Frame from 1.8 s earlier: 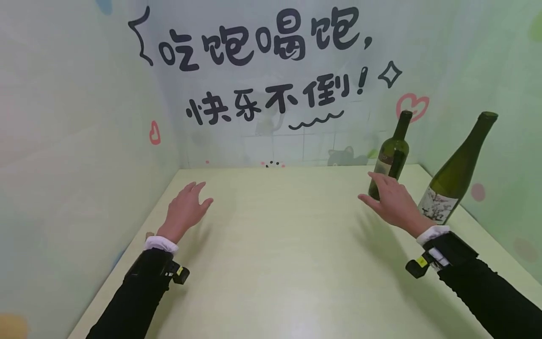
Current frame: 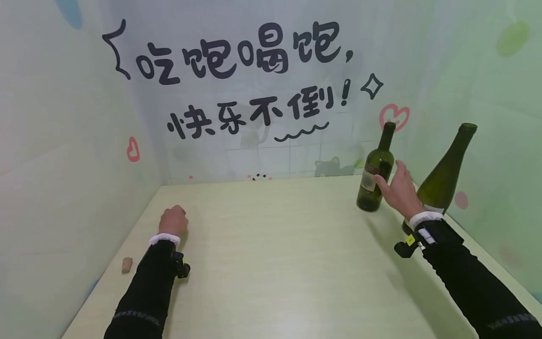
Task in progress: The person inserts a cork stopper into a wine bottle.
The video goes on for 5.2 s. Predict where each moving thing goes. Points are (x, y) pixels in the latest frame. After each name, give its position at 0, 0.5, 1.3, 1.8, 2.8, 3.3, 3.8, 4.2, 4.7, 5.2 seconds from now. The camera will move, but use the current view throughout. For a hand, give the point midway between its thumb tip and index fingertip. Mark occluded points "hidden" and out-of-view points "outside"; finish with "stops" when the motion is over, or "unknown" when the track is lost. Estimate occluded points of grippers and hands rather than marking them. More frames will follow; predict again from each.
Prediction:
green wine bottle with gray label: (376, 170) (376, 170) (376, 170) (375, 173) (346, 180) (325, 188) (303, 197) (291, 206) (281, 216) (278, 222)
tan cork stopper: hidden (189, 200) (195, 192) (184, 195) (164, 198) (171, 193) (180, 188) (191, 181) (213, 172) (256, 155)
left hand: (184, 215) (190, 199) (198, 187) (188, 187) (169, 190) (176, 185) (185, 179) (196, 171) (215, 163) (255, 146)
right hand: (379, 167) (383, 159) (382, 152) (373, 152) (345, 159) (323, 166) (299, 176) (287, 183) (276, 192) (273, 197)

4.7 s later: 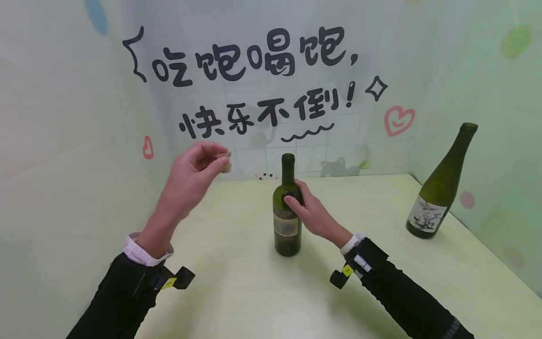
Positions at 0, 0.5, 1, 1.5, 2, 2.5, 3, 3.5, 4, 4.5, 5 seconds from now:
tan cork stopper: (226, 163) (265, 147) (283, 149) (285, 153) (285, 154) (285, 155) stops
left hand: (226, 157) (264, 141) (282, 143) (284, 148) (285, 152) stops

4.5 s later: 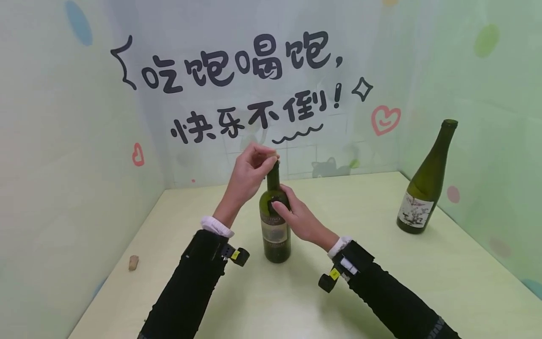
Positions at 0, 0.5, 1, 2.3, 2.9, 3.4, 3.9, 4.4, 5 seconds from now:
green wine bottle with gray label: (274, 216) (276, 217) (276, 216) (272, 215) (254, 210) (228, 205) (204, 199) (188, 193) (176, 186)
tan cork stopper: (274, 157) (275, 158) (272, 157) (268, 155) (248, 151) (217, 147) (192, 144) (173, 139) (158, 136)
left hand: (271, 156) (273, 156) (270, 160) (270, 199) (253, 196) (226, 189) (202, 183) (186, 178) (172, 173)
right hand: (270, 193) (271, 194) (270, 194) (318, 209) (336, 214) (342, 216) (344, 216) stops

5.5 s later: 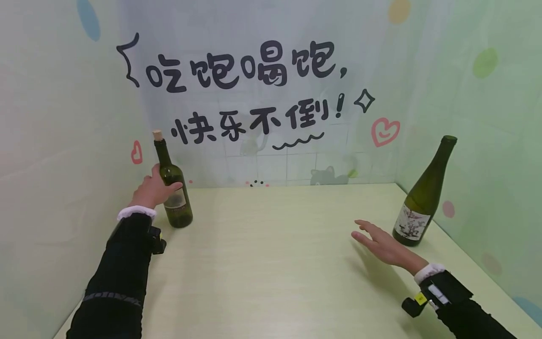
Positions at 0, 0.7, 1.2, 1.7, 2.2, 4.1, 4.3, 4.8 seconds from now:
tan cork stopper: (126, 263) (126, 263) (126, 263) (126, 263) (126, 263) hidden (165, 243) (203, 216)
left hand: (171, 174) (167, 171) (155, 185) (138, 208) (133, 239) unknown
right hand: (347, 225) (350, 223) (351, 221) (356, 220) (361, 220) (384, 217) (388, 214) (408, 199)

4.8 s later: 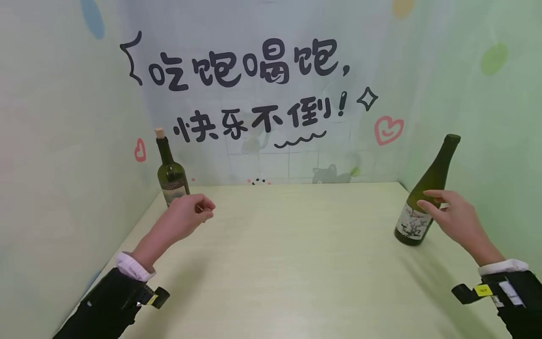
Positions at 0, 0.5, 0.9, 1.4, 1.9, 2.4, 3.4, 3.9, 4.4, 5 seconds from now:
tapered green wine bottle with floral label: (426, 195) (426, 195) (426, 195) (426, 195) (422, 195) (407, 194) (336, 201) (297, 209) (267, 222) (260, 226)
tan cork stopper: (204, 214) (246, 188) (265, 173) (273, 163) (274, 157) (272, 153) (263, 151) (256, 153) (243, 152) (252, 147)
left hand: (213, 211) (251, 187) (269, 171) (276, 161) (277, 155) (276, 152) (266, 150) (259, 151) (246, 148) (253, 141)
right hand: (411, 198) (432, 181) (434, 170) (426, 167) (418, 172) (401, 172) (327, 181) (288, 192) (257, 204) (249, 208)

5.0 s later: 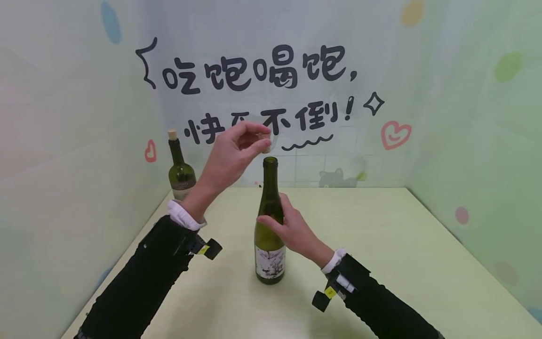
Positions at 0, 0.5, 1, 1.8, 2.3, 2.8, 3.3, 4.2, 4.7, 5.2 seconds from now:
tan cork stopper: (266, 144) (269, 148) (270, 152) (272, 160) stops
left hand: (266, 140) (269, 144) (271, 149) (273, 160) stops

